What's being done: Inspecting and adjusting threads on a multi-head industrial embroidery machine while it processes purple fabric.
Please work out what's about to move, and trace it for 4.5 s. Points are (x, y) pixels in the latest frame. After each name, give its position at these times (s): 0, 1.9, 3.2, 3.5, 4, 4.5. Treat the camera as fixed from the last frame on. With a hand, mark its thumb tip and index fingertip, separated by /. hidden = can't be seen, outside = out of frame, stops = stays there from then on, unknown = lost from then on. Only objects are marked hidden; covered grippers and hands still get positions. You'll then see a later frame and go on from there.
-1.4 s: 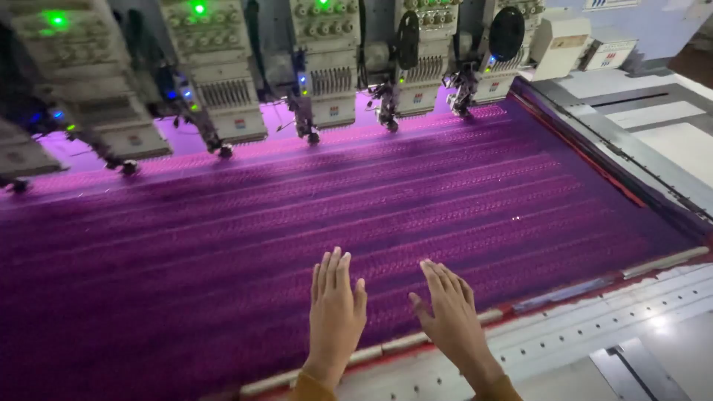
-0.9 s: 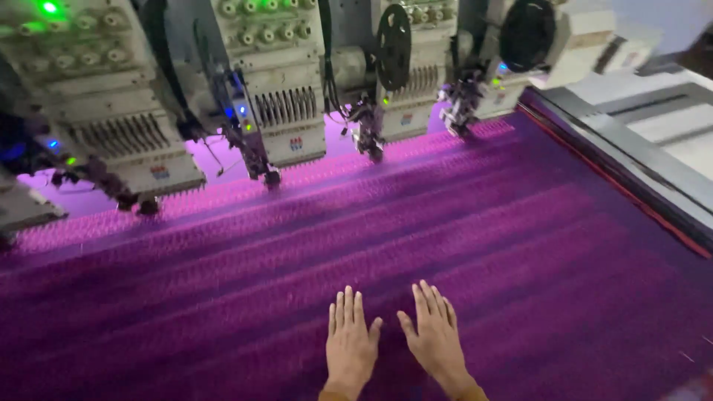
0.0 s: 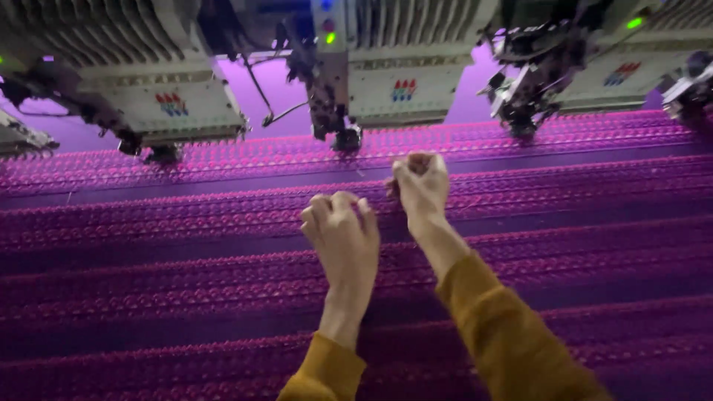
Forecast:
left hand: (363, 205)/(355, 209) (382, 199)/(396, 207) (199, 224)/(204, 226) (222, 219)/(226, 217) (213, 248)/(213, 244) (219, 249)/(219, 242)
right hand: (392, 167)/(406, 160) (371, 158)/(370, 164) (283, 224)/(302, 190) (283, 215)/(309, 179) (282, 251)/(276, 221) (408, 181)/(405, 172)

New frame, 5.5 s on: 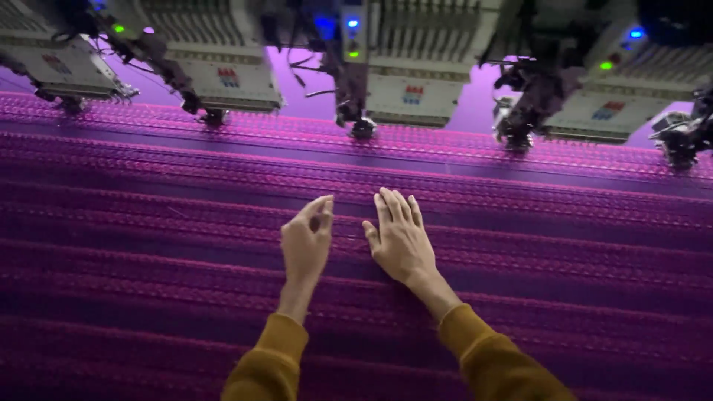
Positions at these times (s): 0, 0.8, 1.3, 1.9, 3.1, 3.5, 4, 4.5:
left hand: (328, 201)/(329, 194) (295, 221)/(296, 210) (290, 216)/(292, 206) (285, 214)/(289, 204) (317, 165)/(331, 156) (306, 163)/(322, 159) (304, 165)/(310, 160) (299, 152)/(310, 147)
right hand: (364, 224)/(376, 196) (349, 186)/(347, 174) (332, 136)/(331, 137) (324, 124)/(324, 125) (321, 207)/(318, 180) (323, 183)/(313, 178) (330, 119)/(334, 124) (335, 107)/(329, 113)

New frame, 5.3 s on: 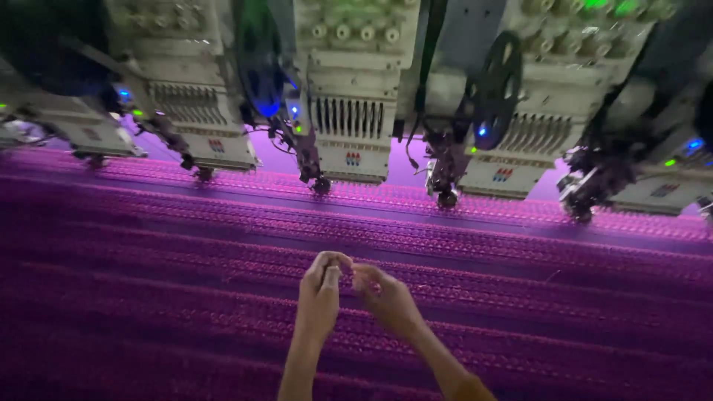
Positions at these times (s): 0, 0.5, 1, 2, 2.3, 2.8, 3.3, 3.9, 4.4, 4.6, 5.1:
right hand: (359, 280)/(354, 267) outside unknown

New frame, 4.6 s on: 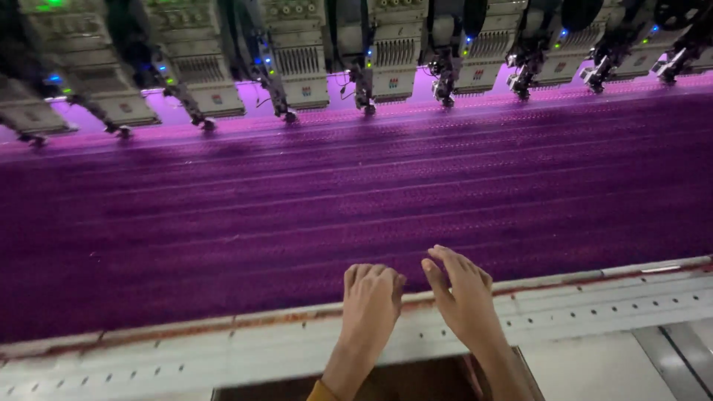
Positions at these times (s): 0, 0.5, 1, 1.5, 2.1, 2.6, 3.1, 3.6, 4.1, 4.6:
left hand: (399, 282)/(401, 285) (379, 231)/(378, 210) (386, 125)/(389, 126) (394, 105)/(397, 112) (400, 110)/(401, 116) (414, 119)/(419, 116) (421, 123)/(426, 120) (418, 118)/(422, 118) stops
right hand: (426, 267)/(427, 253) (410, 218)/(406, 211) (412, 119)/(417, 120) (413, 108)/(423, 113) (417, 114)/(415, 113) (415, 100)/(417, 105) (435, 98)/(436, 100) (434, 103)/(435, 104) (440, 100)/(441, 102) (435, 101)/(435, 104)

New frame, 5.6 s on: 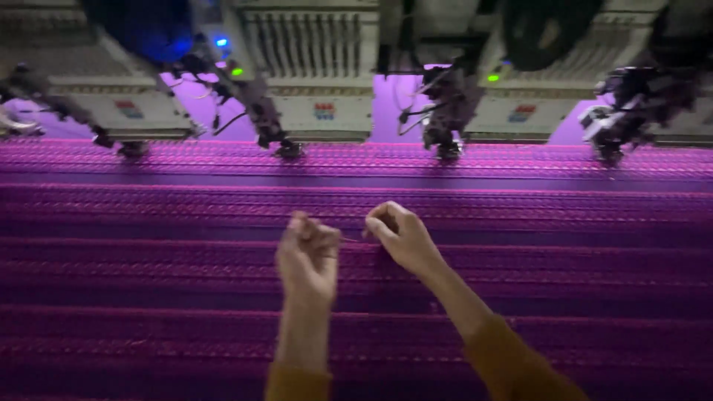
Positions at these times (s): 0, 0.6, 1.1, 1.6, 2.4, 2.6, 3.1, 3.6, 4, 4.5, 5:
bunch of loose pink thread: (351, 238) (356, 241) (366, 240) (380, 221) hidden hidden hidden hidden (203, 353) hidden hidden
left hand: (304, 218)/(304, 220) (331, 222)/(343, 214) (340, 222)/(351, 214) (362, 217)/(372, 211) (393, 241)/(411, 229) (387, 243)/(402, 228) (361, 250)/(379, 240) (218, 275)/(223, 287) (172, 307)/(181, 320) (93, 248)/(97, 249) (132, 235)/(133, 232)
right hand: (370, 220)/(367, 216) (399, 145)/(404, 155) (415, 165)/(425, 162) (450, 206)/(443, 199) (405, 136)/(407, 141) (403, 131)/(409, 135) (380, 189)/(338, 226) (282, 329)/(268, 333) (212, 299)/(203, 306) (134, 274)/(138, 270) (139, 263)/(137, 259)

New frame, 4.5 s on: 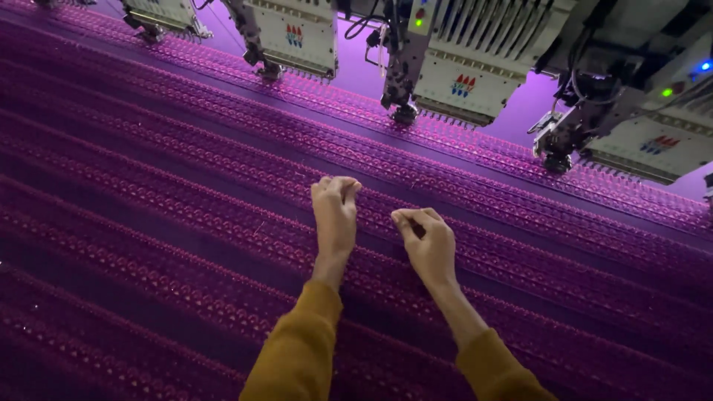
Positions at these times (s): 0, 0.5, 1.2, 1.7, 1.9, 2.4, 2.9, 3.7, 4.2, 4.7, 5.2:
left hand: (356, 185)/(357, 186) (349, 178)/(349, 176) (371, 205)/(380, 204) outside outside unknown
right hand: (394, 219)/(394, 216) (391, 210)/(388, 205) (403, 213)/(396, 210) outside outside unknown

